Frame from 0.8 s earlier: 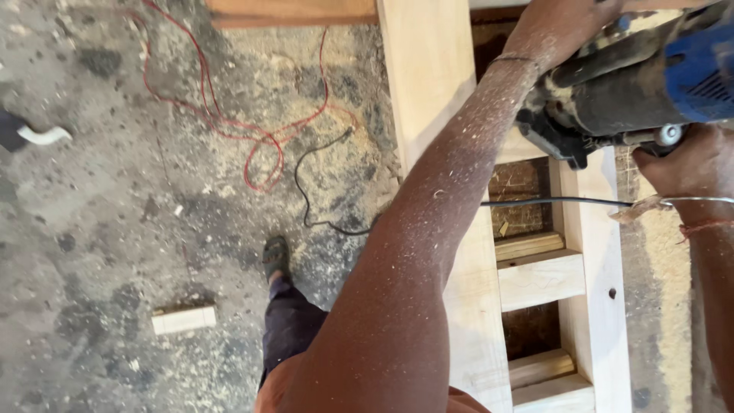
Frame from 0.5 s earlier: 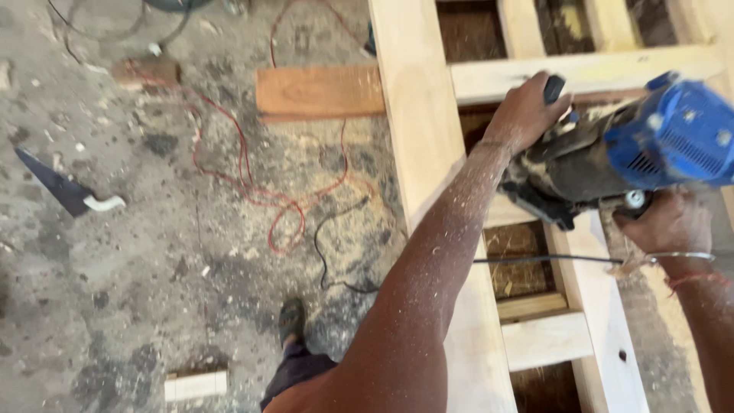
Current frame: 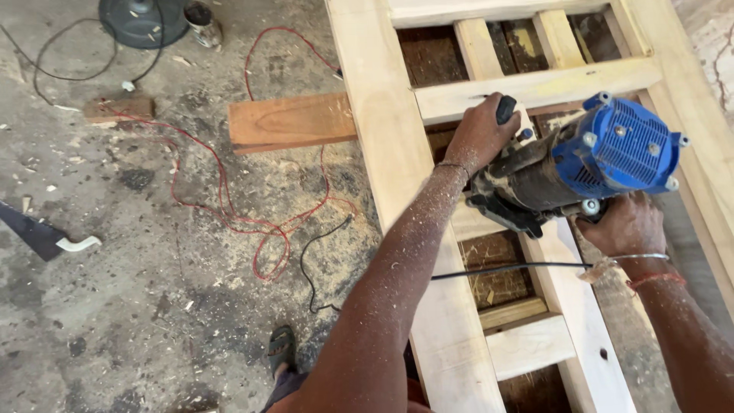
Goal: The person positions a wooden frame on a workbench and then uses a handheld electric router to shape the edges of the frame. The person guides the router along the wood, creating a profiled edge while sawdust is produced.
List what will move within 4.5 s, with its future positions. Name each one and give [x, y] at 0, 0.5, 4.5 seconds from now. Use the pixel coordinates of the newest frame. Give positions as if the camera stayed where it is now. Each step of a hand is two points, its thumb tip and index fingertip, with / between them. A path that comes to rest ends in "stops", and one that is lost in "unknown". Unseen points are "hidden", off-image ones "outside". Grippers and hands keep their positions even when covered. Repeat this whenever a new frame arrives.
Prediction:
blue and black electric router: [562, 168] [574, 168] [582, 159]
left hand: [519, 115]/[503, 112] [532, 109]/[516, 101] unknown
right hand: [578, 221]/[601, 189] [591, 221]/[611, 204] [603, 219]/[621, 215]

